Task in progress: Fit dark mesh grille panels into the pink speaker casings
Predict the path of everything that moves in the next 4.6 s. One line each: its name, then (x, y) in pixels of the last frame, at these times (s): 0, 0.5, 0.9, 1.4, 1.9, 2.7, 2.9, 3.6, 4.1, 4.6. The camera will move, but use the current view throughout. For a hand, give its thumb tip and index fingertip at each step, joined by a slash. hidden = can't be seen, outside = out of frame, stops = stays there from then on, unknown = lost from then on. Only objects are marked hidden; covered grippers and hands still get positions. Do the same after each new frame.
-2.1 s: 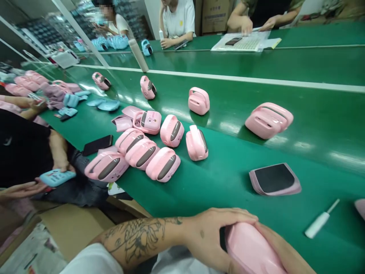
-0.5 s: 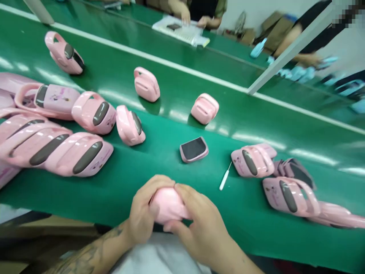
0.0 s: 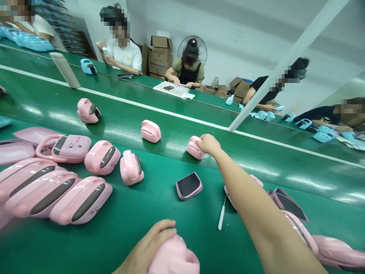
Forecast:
pink speaker with handle: (174, 257) (169, 250) (158, 216) (181, 225) (182, 250) (190, 229) (189, 225) (180, 240) (188, 238) (192, 222)
pink speaker casing with handle: (196, 148) (150, 158) (153, 157) stops
left hand: outside/(172, 231) outside/(169, 223) (140, 209)/(153, 201) (170, 239)/(162, 194) outside/(193, 229) (191, 265)/(180, 207) (188, 260)/(178, 207) outside/(182, 212) outside/(198, 216) (204, 253)/(201, 204)
right hand: (194, 140)/(197, 137) (144, 151)/(151, 160) (184, 180)/(180, 173) (188, 250)/(194, 209) (184, 273)/(186, 222) (214, 228)/(204, 208) (210, 234)/(200, 213) (187, 260)/(188, 220) (184, 260)/(186, 217) (196, 237)/(193, 204)

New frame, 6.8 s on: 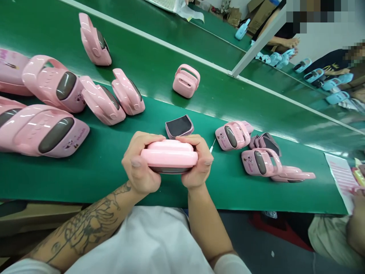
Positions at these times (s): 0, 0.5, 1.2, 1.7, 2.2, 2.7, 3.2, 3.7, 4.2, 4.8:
pink speaker with handle: (169, 157) hidden hidden hidden (205, 104) (246, 76) (244, 85) (278, 66) stops
pink speaker casing with handle: (186, 81) (186, 81) (186, 81) (186, 81) (186, 81) (186, 81) (215, 74) (191, 50) (158, 76) (164, 74)
dark mesh grille panel with pink rim: (179, 126) (179, 126) (179, 126) (179, 126) (179, 126) (179, 126) (179, 126) (179, 126) (178, 117) (179, 116)
left hand: (134, 153)/(166, 142) (110, 105)/(152, 125) (172, 156)/(176, 111) (175, 113)/(193, 124) (195, 147)/(190, 110) (197, 98)/(187, 78) (216, 90)/(203, 76) (172, 78)/(167, 68) (158, 100)/(151, 83) (161, 97)/(157, 83)
right hand: (207, 155)/(177, 141) (182, 168)/(185, 131) (165, 167)/(205, 144) (177, 155)/(210, 117) (217, 130)/(200, 122) (237, 87)/(231, 89) (238, 92)/(242, 94) (201, 103)/(198, 104) (192, 110)/(190, 113) (192, 109)/(192, 111)

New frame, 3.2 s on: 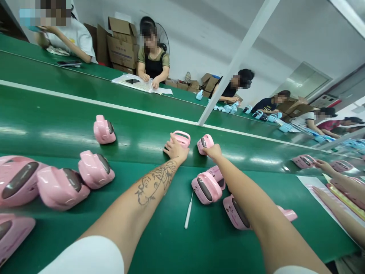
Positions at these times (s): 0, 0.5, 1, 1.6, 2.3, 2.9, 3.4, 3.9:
pink speaker with handle: (205, 145) (205, 162) stops
pink speaker casing with handle: (180, 141) (143, 155) (117, 181) (124, 174) (111, 165) (136, 183) (129, 191) (109, 207)
dark mesh grille panel with pink rim: (149, 199) (149, 199) (149, 189) (150, 188) (155, 180) (156, 183) (145, 191) (132, 201)
left hand: (188, 146)/(175, 137) (138, 163)/(136, 150) (124, 185)/(122, 164) (128, 179)/(129, 161) (121, 165)/(130, 145) (150, 209)/(143, 158) (149, 204)/(134, 158) (138, 194)/(152, 177)
right hand: (206, 144)/(210, 145) (172, 167)/(171, 167) (166, 174)/(164, 177) (165, 174)/(165, 176) (171, 163)/(156, 163) (161, 168)/(149, 168) (161, 173)/(140, 174) (130, 229)/(140, 170)

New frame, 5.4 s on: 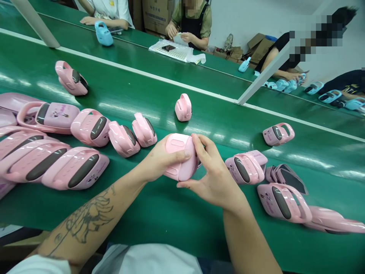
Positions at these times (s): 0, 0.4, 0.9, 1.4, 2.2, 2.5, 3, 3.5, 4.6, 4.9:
pink speaker casing with handle: (180, 157) (179, 156) (178, 155) (177, 151) (190, 172) (187, 177) (192, 182) (182, 183) (176, 189) (184, 193)
dark mesh grille panel with pink rim: (189, 160) (189, 158) (186, 163) (183, 153) (188, 188) (184, 197) (189, 201) (180, 202) (174, 206) (184, 211)
left hand: (196, 153)/(196, 150) (192, 151)/(194, 144) (196, 155)/(183, 133) (179, 130)/(185, 136) (184, 200)/(177, 151) (184, 192)/(179, 155) (181, 199)/(182, 159) (170, 197)/(173, 161) (165, 192)/(176, 175) (172, 197)/(176, 171)
right hand: (177, 183)/(192, 132) (173, 191)/(192, 130) (173, 183)/(188, 135) (174, 183)/(189, 132) (223, 173)/(199, 157) (215, 184)/(196, 159) (212, 190)/(200, 166) (194, 202)/(193, 169) (192, 203)/(187, 174) (218, 192)/(191, 176)

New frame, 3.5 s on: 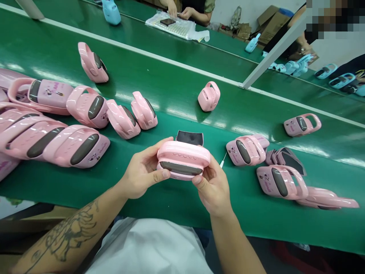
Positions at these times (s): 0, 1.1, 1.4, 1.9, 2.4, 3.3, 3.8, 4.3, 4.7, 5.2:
pink speaker casing with handle: (183, 160) (177, 167) (185, 170) (184, 173) (176, 182) (167, 170) (190, 163) (178, 175) (171, 187) (173, 183)
dark mesh grille panel with pink rim: (181, 177) (176, 182) (185, 186) hidden hidden (159, 183) (201, 171) hidden hidden hidden
left hand: (172, 172)/(174, 139) (166, 168)/(177, 155) (173, 173)/(177, 150) (160, 171)/(178, 160) (157, 180)/(174, 172) (146, 147)/(162, 153) (194, 196)/(183, 148) (180, 195)/(180, 154) (174, 210)/(172, 163) (176, 206)/(174, 163)
right hand: (196, 176)/(195, 148) (193, 177)/(188, 153) (219, 168)/(192, 156) (218, 186)/(190, 159) (202, 174)/(184, 172) (189, 193)/(185, 161) (210, 166)/(189, 154) (191, 184)/(201, 158) (170, 204)/(162, 169) (169, 196)/(160, 171)

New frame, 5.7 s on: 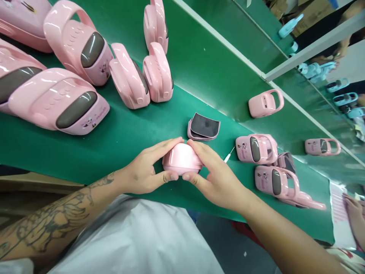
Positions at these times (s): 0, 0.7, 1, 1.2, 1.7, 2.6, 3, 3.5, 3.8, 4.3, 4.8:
pink speaker casing with handle: (182, 159) (184, 157) (225, 144) (269, 77) (318, 96) stops
pink speaker casing with handle: (265, 104) (265, 104) (265, 104) (265, 104) (265, 104) (228, 115) (192, 99) (199, 95) (206, 91) (209, 111) (217, 122)
dark mesh grille panel with pink rim: (181, 170) (181, 167) (192, 145) (231, 86) hidden hidden hidden hidden hidden hidden hidden
dark mesh grille panel with pink rim: (205, 126) (205, 126) (205, 126) (205, 126) (205, 126) (205, 124) (205, 124) (211, 121) (229, 129) (235, 129) (234, 133)
left hand: (179, 178)/(184, 139) (179, 175)/(176, 139) (192, 117)/(201, 115) (216, 118)/(219, 107) (205, 135)/(215, 137) (219, 140)/(208, 77) (201, 112)/(191, 91) unknown
right hand: (183, 175)/(183, 140) (182, 171)/(186, 141) (225, 138)/(222, 134) (262, 69)/(251, 82) (264, 78)/(267, 79) (294, 89)/(267, 91) (220, 121)/(219, 122) (224, 119)/(222, 121) (257, 119)/(230, 115) (250, 127)/(231, 108) (250, 121)/(216, 111)

